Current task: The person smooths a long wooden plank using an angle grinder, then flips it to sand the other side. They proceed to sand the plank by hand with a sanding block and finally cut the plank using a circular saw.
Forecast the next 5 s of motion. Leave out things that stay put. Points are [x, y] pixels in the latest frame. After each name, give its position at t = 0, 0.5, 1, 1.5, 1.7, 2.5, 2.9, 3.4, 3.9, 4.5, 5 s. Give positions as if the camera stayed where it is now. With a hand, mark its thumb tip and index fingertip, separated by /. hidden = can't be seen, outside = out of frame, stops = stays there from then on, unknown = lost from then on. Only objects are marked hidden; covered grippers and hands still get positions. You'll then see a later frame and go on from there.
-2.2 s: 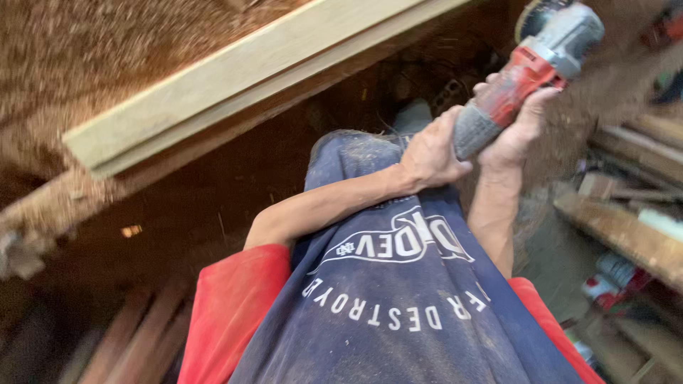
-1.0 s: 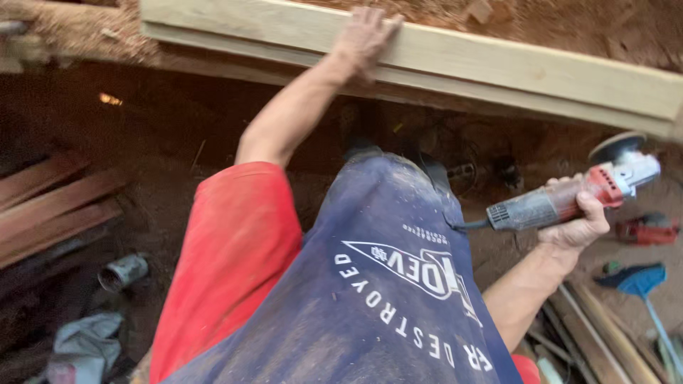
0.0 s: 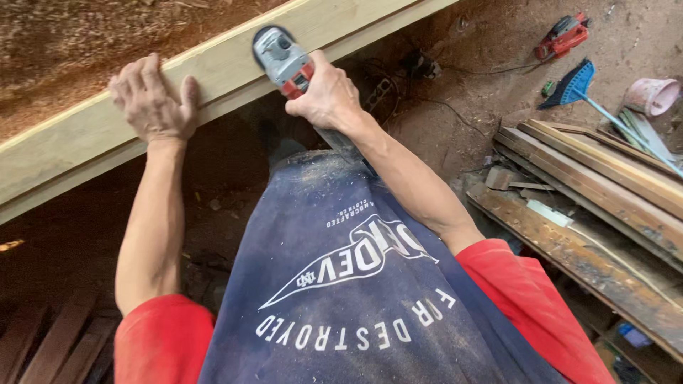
red and grey angle grinder: [303, 85] [446, 22] [414, 33] [480, 10] [492, 10] [425, 42] [491, 28] [387, 53] [266, 87] [380, 33] [285, 84]
left hand: [185, 80]/[153, 57] [182, 89]/[152, 72] [181, 88]/[152, 72] [180, 89]/[151, 72] [179, 91]/[150, 74] [178, 89]/[151, 72] [177, 89]/[151, 73] [183, 83]/[156, 62] [185, 78]/[158, 54] stops
right hand: [294, 108]/[312, 62] [428, 36]/[443, 2] [398, 50]/[415, 15] [466, 8]/outside outside [407, 57]/[426, 16] [478, 13]/[488, 7] [371, 65]/[386, 33] [260, 110]/[270, 65] [365, 52]/[379, 20] [276, 110]/[294, 62]

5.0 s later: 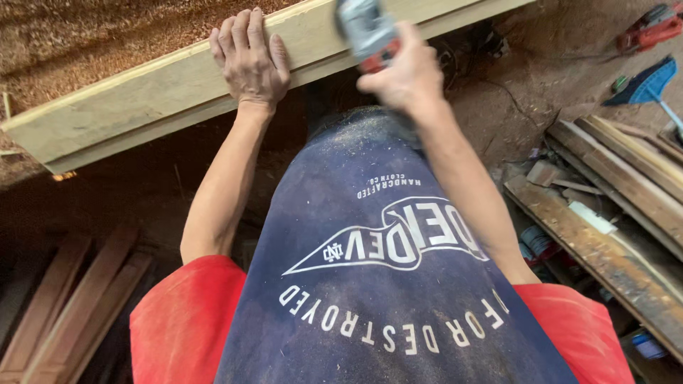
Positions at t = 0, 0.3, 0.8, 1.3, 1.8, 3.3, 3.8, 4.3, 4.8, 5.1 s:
red and grey angle grinder: [381, 60] [394, 57] [524, 9] [375, 45] [183, 125] [273, 102] [136, 150] [159, 148] [296, 95] [252, 106]
left hand: [273, 36]/[255, 11] [267, 35]/[253, 9] [259, 42]/[249, 13] unknown
right hand: [368, 87]/[394, 36] [379, 82]/[404, 33] [499, 28]/outside [355, 69]/[372, 28] [181, 119]/[192, 87] [264, 95]/[269, 69] [142, 142]/[143, 110] [160, 142]/[166, 108] [289, 80]/[300, 62] [245, 93]/[251, 65]

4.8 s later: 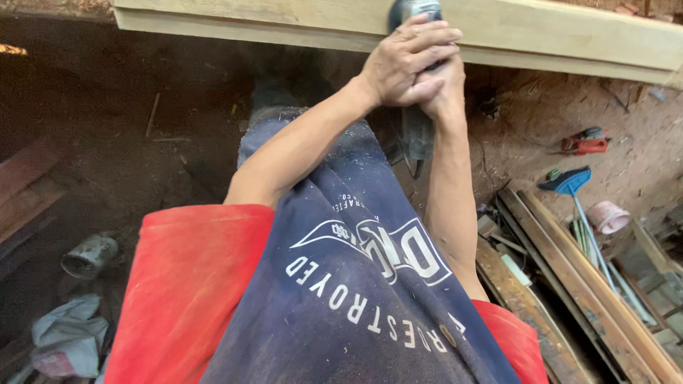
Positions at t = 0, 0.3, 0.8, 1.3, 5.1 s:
red and grey angle grinder: [420, 69] [384, 61] [219, 32] [192, 35] [238, 55]
left hand: [438, 79]/[452, 46] [403, 70]/[413, 32] [156, 37]/outside [182, 35]/outside unknown
right hand: [417, 54]/[423, 44] [379, 46]/[391, 24] [198, 47]/[227, 10] [167, 49]/[193, 8] [214, 61]/[246, 32]

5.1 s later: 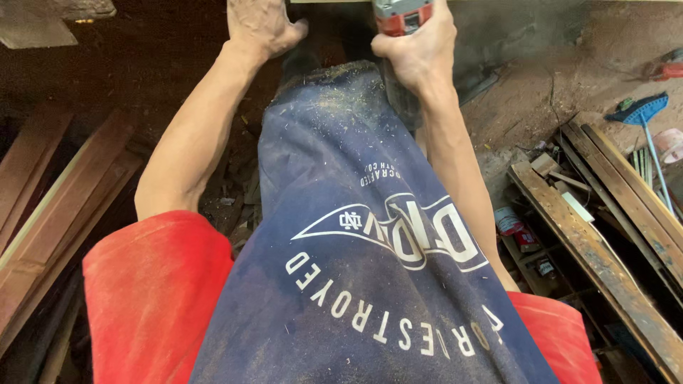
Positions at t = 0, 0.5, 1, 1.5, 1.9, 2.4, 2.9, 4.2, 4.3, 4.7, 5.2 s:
red and grey angle grinder: [403, 30] [346, 18] [417, 44] [505, 33] [420, 8] [556, 42] [517, 9] [481, 62] [503, 60] [477, 56] [336, 50]
right hand: [379, 40]/[412, 2] [324, 37]/outside [392, 52]/[425, 9] [480, 38]/[508, 12] [407, 24]/outside [529, 18]/[539, 8] [498, 12]/[518, 4] [455, 63]/[487, 39] [475, 60]/[506, 40] [452, 59]/[483, 35] [340, 59]/[352, 15]

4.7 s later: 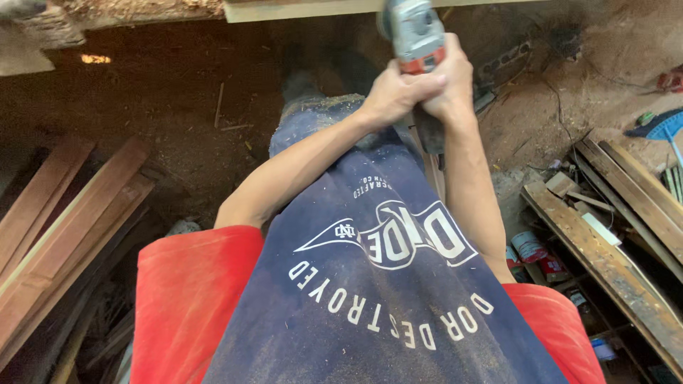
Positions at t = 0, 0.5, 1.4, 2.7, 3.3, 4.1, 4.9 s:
red and grey angle grinder: [423, 66] [284, 67] [622, 47] [534, 46] outside [610, 35] outside
left hand: [438, 81]/[432, 62] [297, 77]/[306, 62] [662, 64]/[632, 47] [563, 59]/[544, 44] outside [644, 44]/[615, 40] outside
right hand: [401, 71]/[429, 46] [288, 75]/[296, 36] [597, 46]/[619, 27] [525, 54]/[547, 25] outside [609, 44]/[629, 11] outside

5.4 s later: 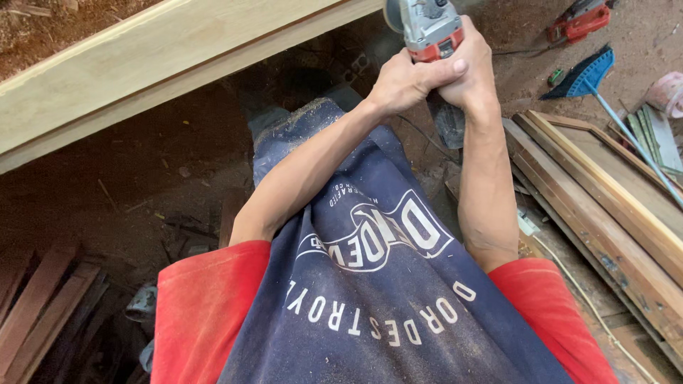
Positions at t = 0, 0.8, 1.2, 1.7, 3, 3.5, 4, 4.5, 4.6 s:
red and grey angle grinder: [437, 55] [405, 64] [387, 72] [178, 147] [270, 193] [321, 190] [298, 188] [253, 206] [246, 207]
long pale grooved wooden plank: [187, 51] [187, 51] [187, 51] [187, 51] [187, 51] [187, 51] outside outside [389, 18]
left hand: [459, 68]/[450, 52] [420, 82]/[409, 63] [404, 91]/[393, 64] [190, 164]/[208, 143] [83, 144]/[45, 73] [248, 55]/outside [185, 60]/outside [135, 122]/[204, 108] [54, 191]/[202, 153]
right hand: [422, 55]/[446, 32] [394, 77]/[411, 46] [366, 80]/[390, 51] [169, 162]/[176, 123] [271, 195]/[270, 178] [319, 191]/[320, 179] [297, 187]/[299, 177] [248, 203]/[260, 194] [240, 205]/[255, 196]

